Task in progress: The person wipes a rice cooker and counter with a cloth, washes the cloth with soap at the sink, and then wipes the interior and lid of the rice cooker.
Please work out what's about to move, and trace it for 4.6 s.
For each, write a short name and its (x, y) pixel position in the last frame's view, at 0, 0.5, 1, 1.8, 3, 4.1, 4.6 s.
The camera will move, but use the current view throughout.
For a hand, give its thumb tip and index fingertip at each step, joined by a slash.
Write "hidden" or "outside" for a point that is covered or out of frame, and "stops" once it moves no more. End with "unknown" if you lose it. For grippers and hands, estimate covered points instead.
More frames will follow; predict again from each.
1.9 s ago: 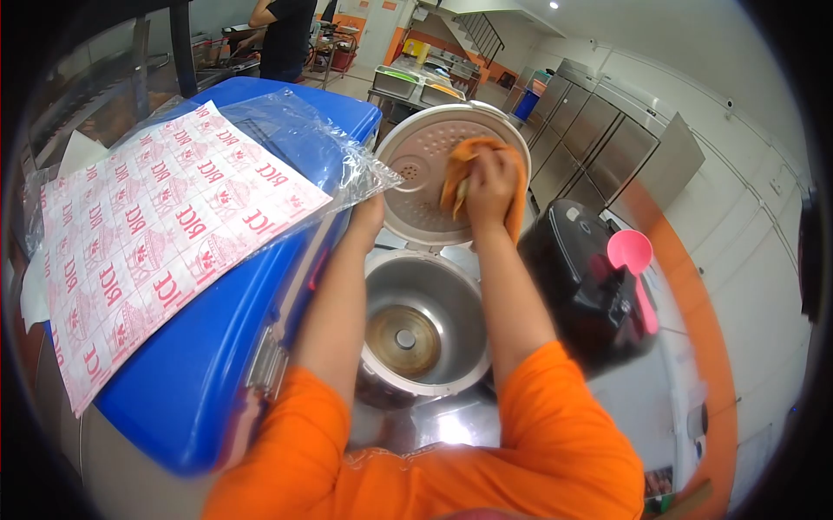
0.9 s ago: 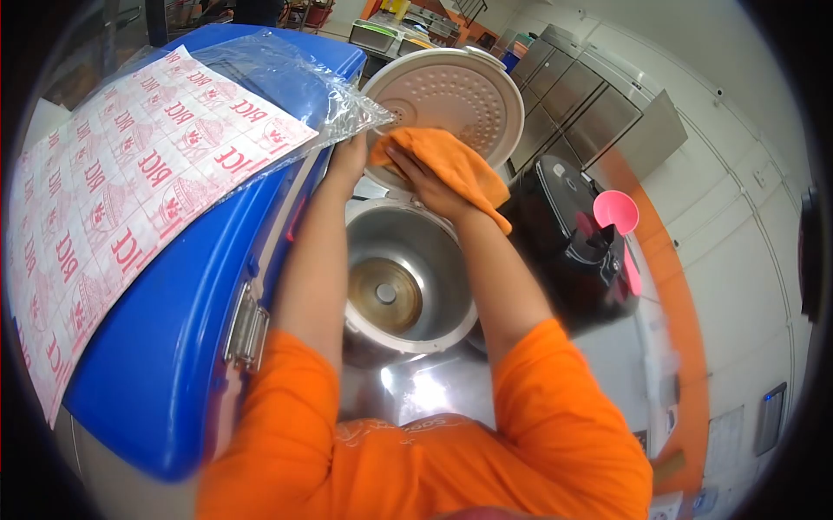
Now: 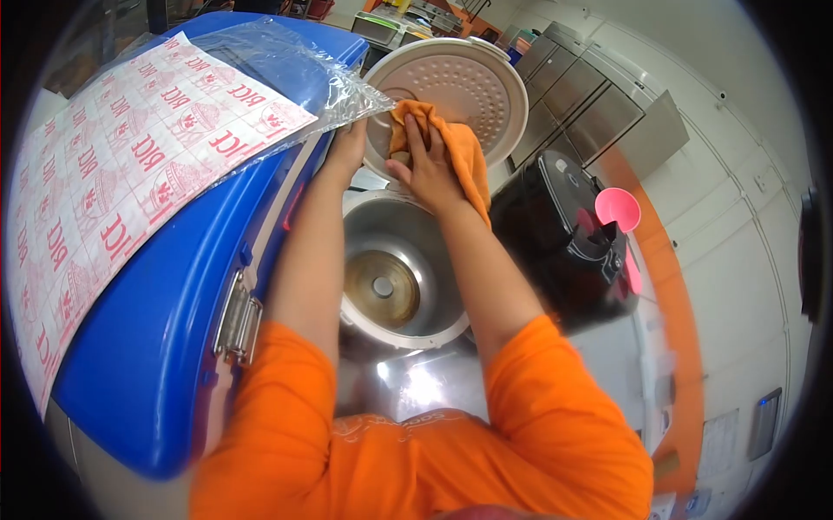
orange cloth: (445, 151) (451, 180) (442, 165) (452, 157) (451, 168) (451, 141) (473, 120)
right hand: (390, 169)/(414, 123) (405, 199)/(414, 158) (387, 180)/(395, 138) (403, 163)/(458, 131) (413, 179)/(455, 141) (425, 141)/(482, 115) (409, 107)/(472, 72)

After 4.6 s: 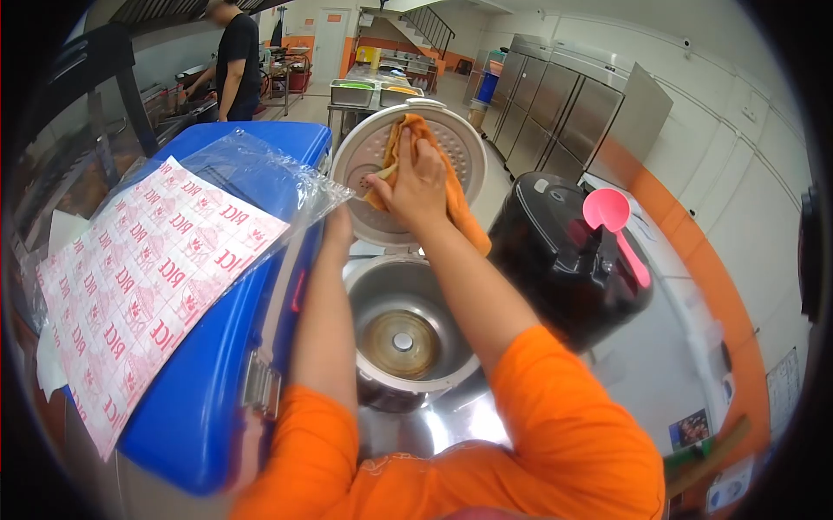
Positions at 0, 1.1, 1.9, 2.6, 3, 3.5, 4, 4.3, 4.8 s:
orange cloth: (435, 175) (461, 182) (433, 193) (455, 251) (426, 250) (431, 242) (410, 250) (403, 257) (407, 238)
right hand: (377, 180)/(420, 132) (387, 149)/(441, 131) (414, 193)/(421, 163) (456, 222)/(454, 214) (428, 226)/(427, 224) (444, 209)/(445, 208) (411, 226)/(407, 222) (402, 230)/(399, 228) (412, 203)/(412, 199)

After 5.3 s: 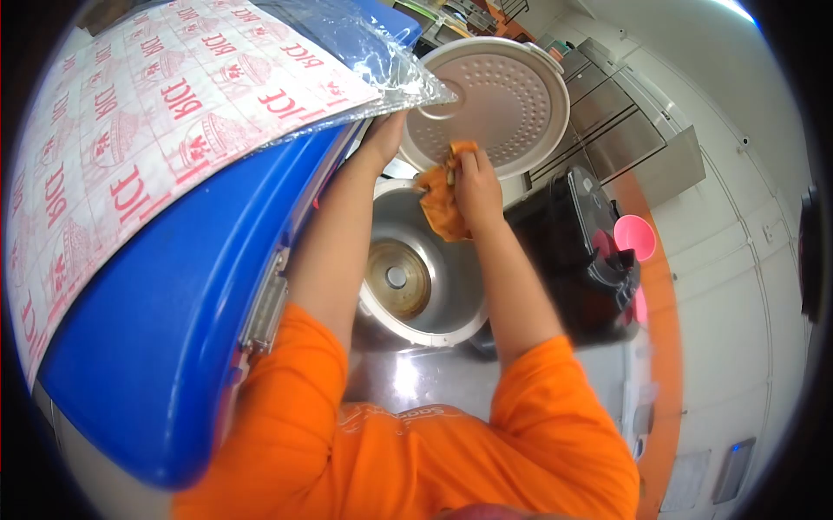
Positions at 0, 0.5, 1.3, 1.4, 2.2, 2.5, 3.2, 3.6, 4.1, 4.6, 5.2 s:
orange cloth: (444, 195) (456, 197) (479, 186) (485, 206) (530, 320) (550, 196) (529, 153) (529, 156) (513, 174) (520, 166) (518, 152)
small silver rice cooker with hinged lid: (416, 260) (419, 262) (414, 261) (411, 260) (446, 266) (432, 262) (441, 257) stops
left hand: (406, 94)/(401, 95) (411, 90)/(411, 104) (406, 87)/(403, 98) (414, 87)/(398, 97) (570, 68)/(564, 31) (541, 51)/(505, 54) (542, 52)/(478, 50) (536, 58)/(473, 55) (538, 61)/(476, 56) (538, 65)/(478, 56) (540, 68)/(478, 61)
right hand: (454, 162)/(456, 156) (481, 162)/(483, 154) (498, 185)/(509, 169) (503, 205)/(513, 185) (547, 314)/(532, 282) (546, 206)/(573, 185) (519, 134)/(540, 112) (517, 132)/(545, 108) (499, 155)/(529, 135) (505, 125)/(542, 109) (483, 117)/(506, 82)

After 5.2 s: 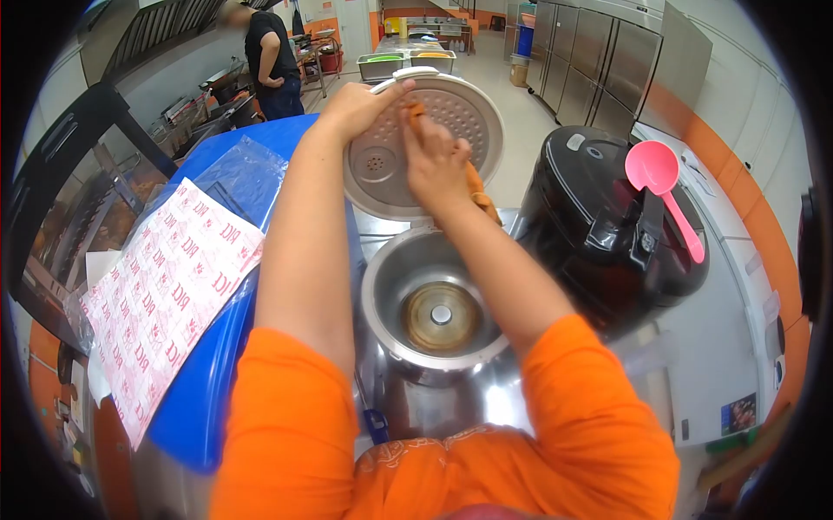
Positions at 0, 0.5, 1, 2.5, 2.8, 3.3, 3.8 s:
orange cloth: (462, 166) (469, 168) (459, 186) (398, 170) (397, 177) (401, 190) (435, 216)
left hand: (414, 87)/(380, 113) (411, 87)/(383, 116) (410, 91)/(384, 111) (413, 93)/(387, 92) (412, 94)/(387, 90) (412, 90)/(384, 102) (408, 90)/(387, 102)
right hand: (415, 157)/(406, 117) (412, 151)/(399, 117) (415, 168)/(400, 133) (404, 181)/(370, 156) (406, 190)/(368, 170) (412, 200)/(373, 185) (439, 208)/(404, 187)

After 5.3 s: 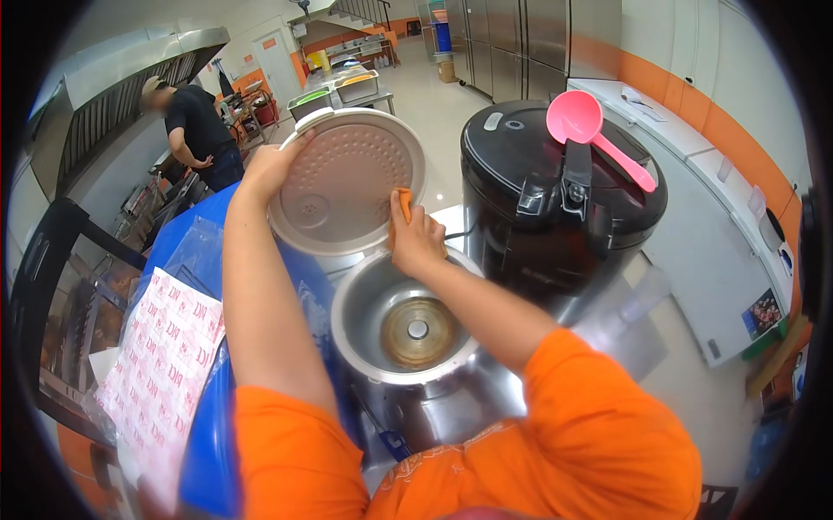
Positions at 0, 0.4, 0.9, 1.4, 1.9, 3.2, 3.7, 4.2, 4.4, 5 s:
orange cloth: (401, 211) (406, 203) (399, 187) (379, 194) (414, 214) hidden hidden (372, 313) (398, 345) (535, 370)
left hand: (311, 133)/(301, 161) (308, 132)/(302, 157) (307, 137)/(315, 155) (305, 135)/(310, 157) (312, 138)/(320, 153) unknown
right hand: (402, 238)/(397, 193) (398, 218)/(409, 172) (347, 197)/(337, 156) (316, 204)/(298, 178) (420, 192)/(417, 153) unknown

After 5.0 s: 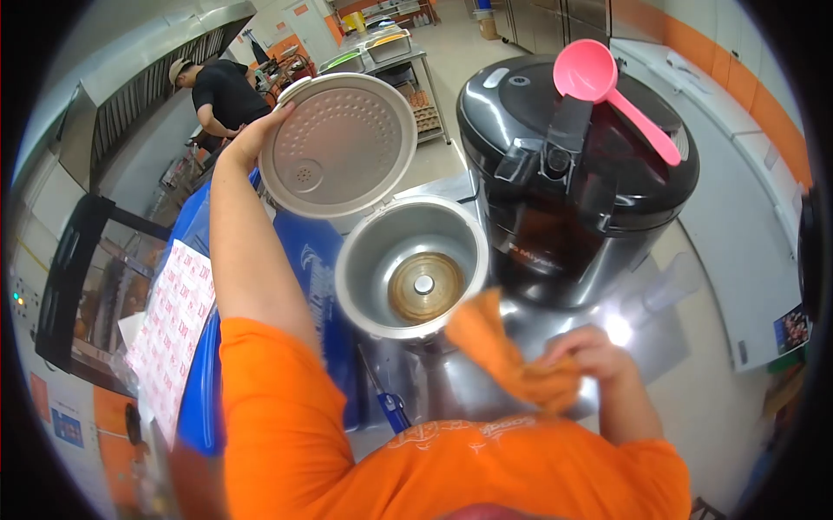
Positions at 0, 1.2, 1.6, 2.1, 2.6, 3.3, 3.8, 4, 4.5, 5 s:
orange cloth: (510, 356) (390, 343) (368, 252) (375, 247) (382, 227) (439, 372) (449, 393) (471, 397) (457, 274) (365, 224)
small silver rice cooker with hinged lid: (411, 268) (415, 271) (410, 270) (402, 274) (397, 278) (390, 287) stops
left hand: (293, 104)/(298, 121) (353, 302)/(349, 299) (372, 214)/(374, 201) (382, 213)/(388, 199) (448, 239)/(451, 239) (464, 402)/(475, 382) (406, 365)/(415, 351) (432, 378)/(438, 368) (363, 359)/(332, 343) (345, 338)/(319, 320)
right hand: (573, 364)/(548, 360) (486, 313)/(491, 279) (481, 288)/(487, 270) (471, 297)/(475, 274) (482, 289)/(479, 256) (481, 411)/(477, 361) (473, 384)/(475, 359) (515, 391)/(512, 386) (401, 268)/(389, 252) (366, 227)/(371, 224)

